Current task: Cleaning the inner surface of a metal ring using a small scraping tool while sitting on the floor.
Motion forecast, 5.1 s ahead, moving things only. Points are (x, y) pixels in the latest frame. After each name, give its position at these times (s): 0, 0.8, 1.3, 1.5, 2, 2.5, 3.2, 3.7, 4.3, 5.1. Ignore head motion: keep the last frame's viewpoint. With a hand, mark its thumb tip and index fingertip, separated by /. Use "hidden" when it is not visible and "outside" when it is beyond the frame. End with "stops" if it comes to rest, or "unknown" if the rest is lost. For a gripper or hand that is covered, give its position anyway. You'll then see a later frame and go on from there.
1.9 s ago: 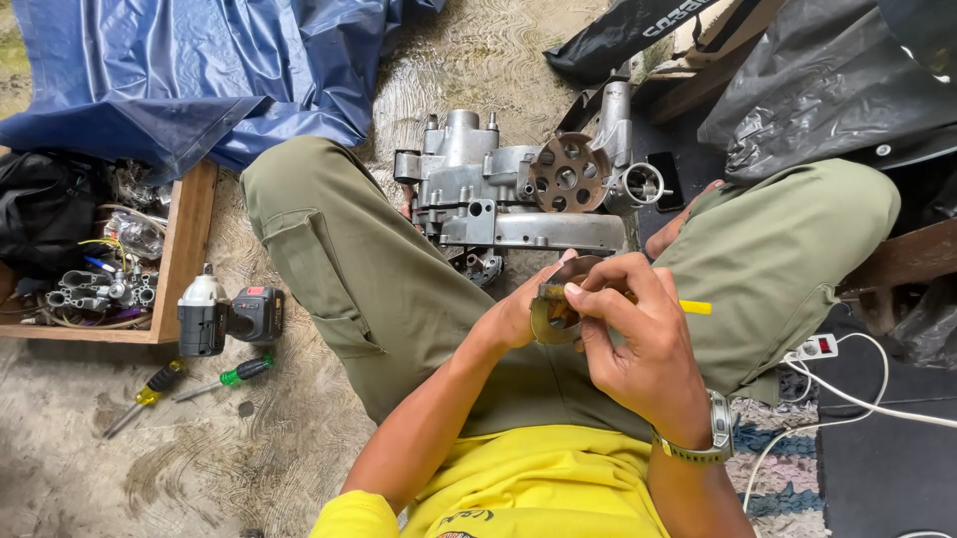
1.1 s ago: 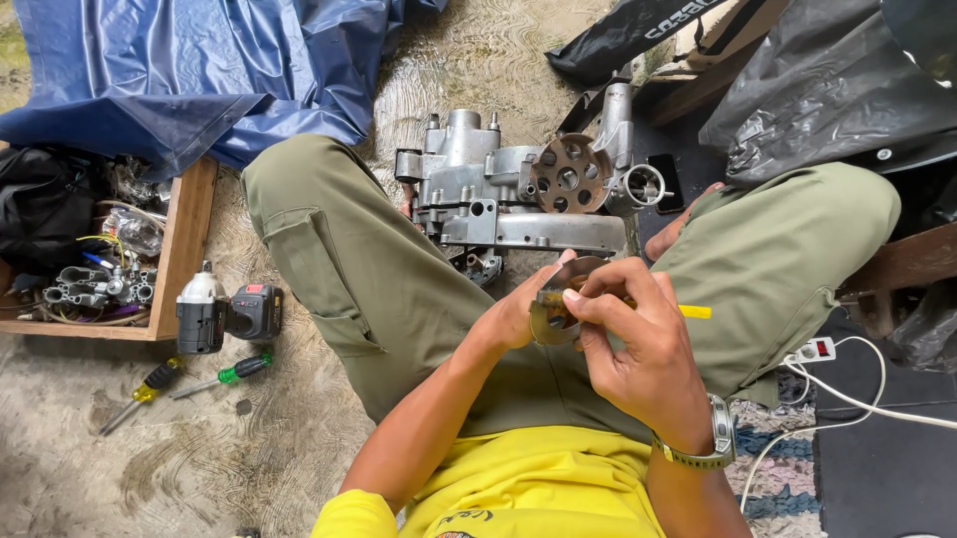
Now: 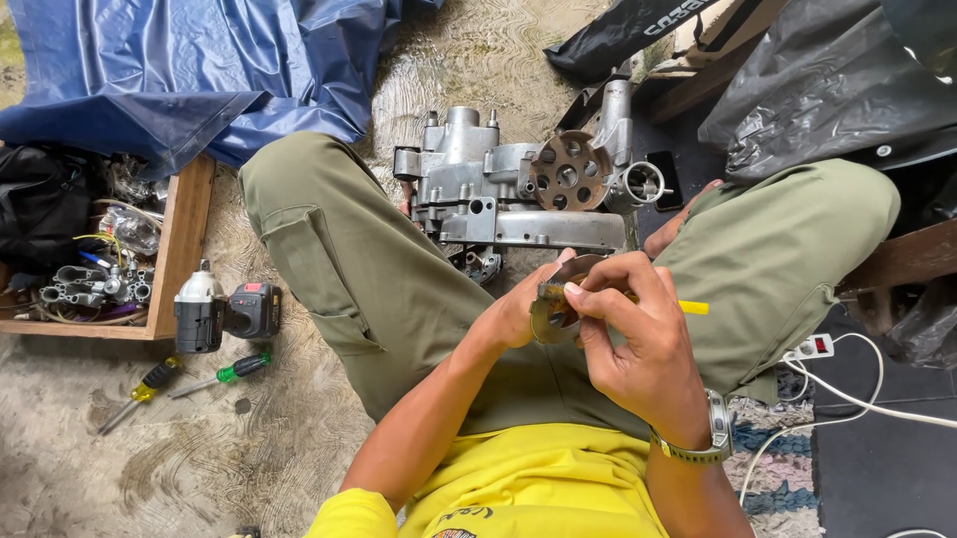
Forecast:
left hand: (570, 275)/(605, 286) (577, 248)/(621, 281) (573, 262)/(596, 326) (583, 239)/(623, 296) (565, 263)/(580, 311) (565, 244)/(619, 260) (579, 244)/(625, 276) (591, 284)/(610, 246) (581, 261)/(621, 247) (585, 269)/(623, 256)

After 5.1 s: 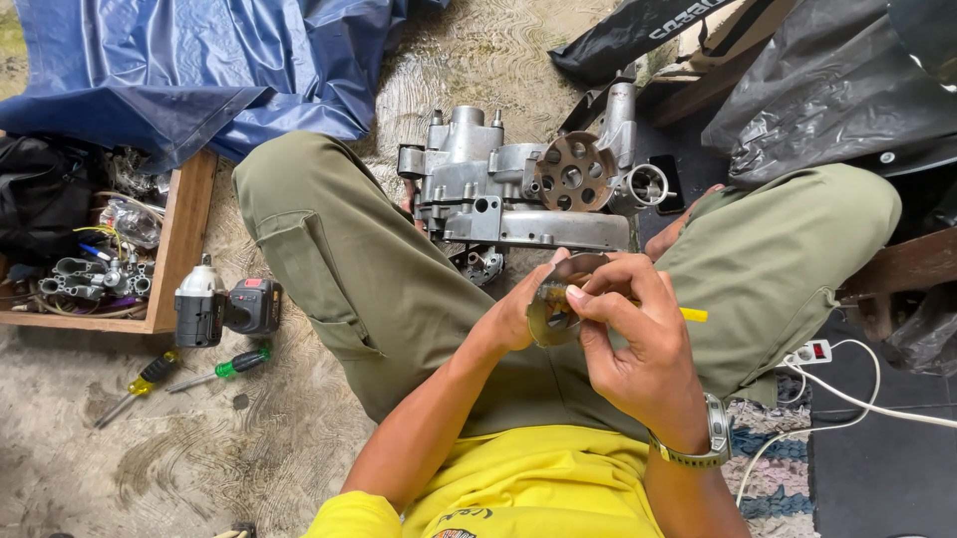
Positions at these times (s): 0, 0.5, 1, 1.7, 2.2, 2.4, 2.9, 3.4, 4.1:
left hand: (589, 269)/(627, 256) (590, 275)/(616, 248) (575, 285)/(597, 273) (583, 271)/(617, 254) (566, 277)/(591, 274) (577, 255)/(620, 259) (570, 254)/(616, 263) (576, 267)/(622, 262) (570, 243)/(605, 281)

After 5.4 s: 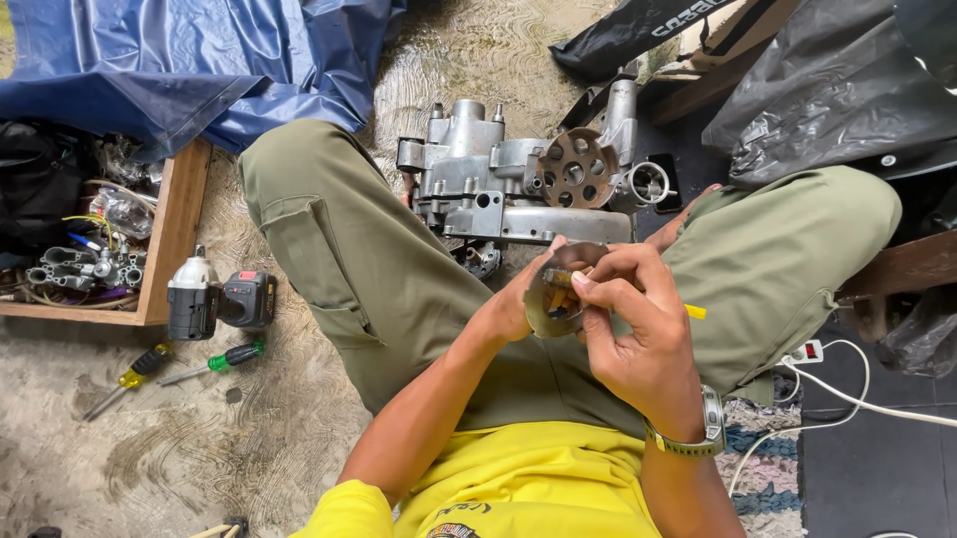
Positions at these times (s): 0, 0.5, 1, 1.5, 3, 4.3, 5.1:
left hand: (579, 243)/(616, 274) (563, 266)/(587, 291) (580, 241)/(619, 282) (575, 251)/(610, 289) (586, 258)/(612, 287) (576, 267)/(597, 289) (561, 247)/(582, 289)

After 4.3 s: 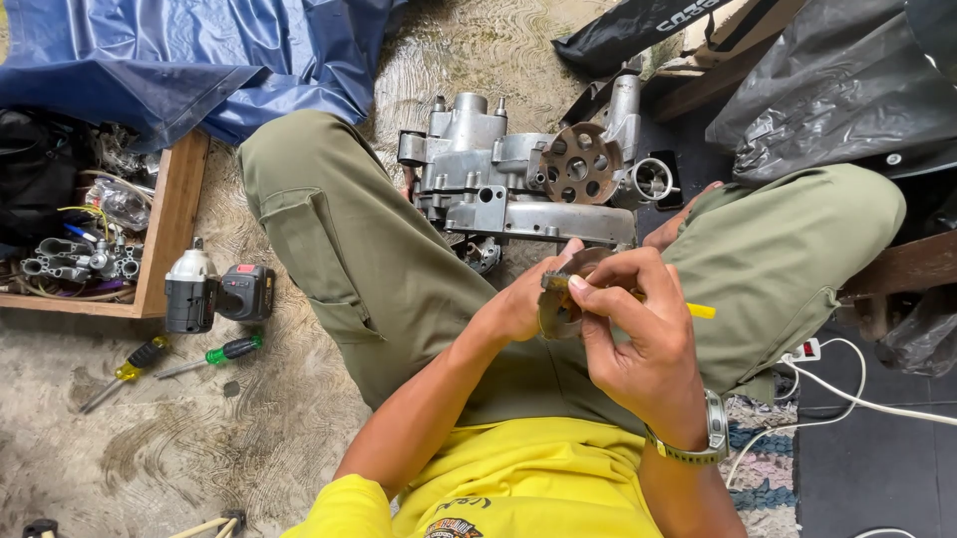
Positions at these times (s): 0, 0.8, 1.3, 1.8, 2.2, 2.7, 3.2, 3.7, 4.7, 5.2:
left hand: (579, 266)/(599, 288) (564, 245)/(584, 288) (583, 240)/(608, 292) (562, 226)/(590, 269) (563, 244)/(597, 292) (562, 222)/(610, 263) (573, 241)/(610, 274) (559, 225)/(607, 261) (560, 223)/(592, 266) (550, 219)/(592, 263)

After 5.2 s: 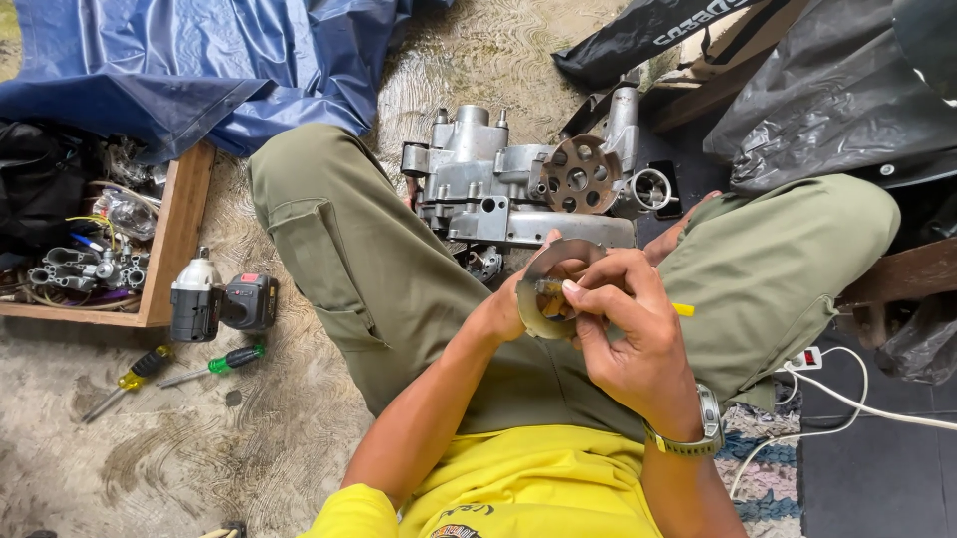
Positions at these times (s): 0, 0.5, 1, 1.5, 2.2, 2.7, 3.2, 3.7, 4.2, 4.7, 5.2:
flat metal ring: (559, 288) (557, 288) (563, 289) (561, 287) (571, 286) (567, 287) (565, 282) (565, 280) (563, 284) (562, 279) (568, 270)
small yellow-handled scraping tool: (618, 297) (615, 295) (615, 293) (614, 291) (620, 288) (622, 289) (618, 287) (621, 284) (625, 285) (625, 278) (612, 258)
left hand: (549, 227)/(591, 270) (550, 235)/(602, 257) (558, 246)/(590, 272) (556, 237)/(594, 274) (556, 213)/(614, 244) (546, 237)/(608, 247) (561, 234)/(605, 260) (563, 227)/(620, 244) (537, 227)/(607, 254) (516, 233)/(604, 236) (507, 233)/(610, 224)
right hand: (573, 293)/(569, 304) (575, 286)/(565, 293) (581, 281)/(569, 287) (577, 283)/(569, 288) (574, 286)/(564, 292) (579, 286)/(569, 292) (579, 281)/(569, 285) (579, 277)/(569, 282) (585, 274)/(577, 281) (588, 269)/(577, 270) (601, 258)/(592, 250)

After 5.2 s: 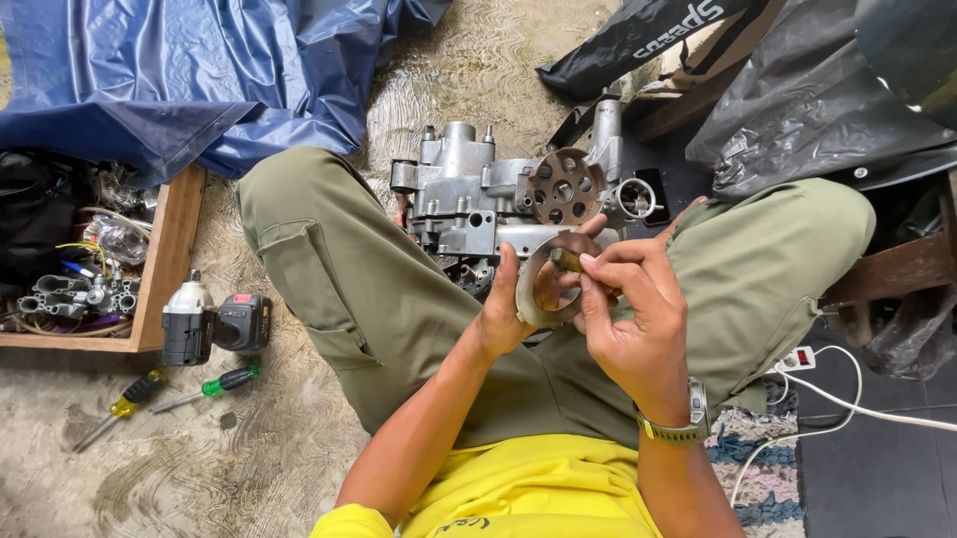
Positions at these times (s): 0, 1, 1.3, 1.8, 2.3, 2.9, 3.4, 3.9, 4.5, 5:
flat metal ring: (558, 279) (571, 278) (589, 268) (577, 297) (572, 307) (568, 318) stops
small yellow-handled scraping tool: (600, 267) (620, 264) (676, 251) (659, 259) (664, 274) (648, 289) (647, 296) (644, 295) (648, 295) (642, 301)
left hand: (496, 245)/(598, 233) (525, 251)/(602, 233) (543, 249)/(607, 221) (528, 268)/(579, 239) (522, 266)/(597, 255) (528, 284)/(594, 286) (522, 291)/(595, 290) (522, 283)/(595, 285) (524, 286)/(594, 286) (526, 289)/(586, 287)
right hand: (588, 268)/(580, 260) (614, 262)/(611, 260) (634, 250)/(631, 250) (620, 271)/(617, 272) (627, 275)/(623, 271) (610, 292)/(598, 284) (609, 294)/(599, 288) (601, 295)/(591, 290) (607, 293)/(596, 286) (600, 302)/(590, 297)

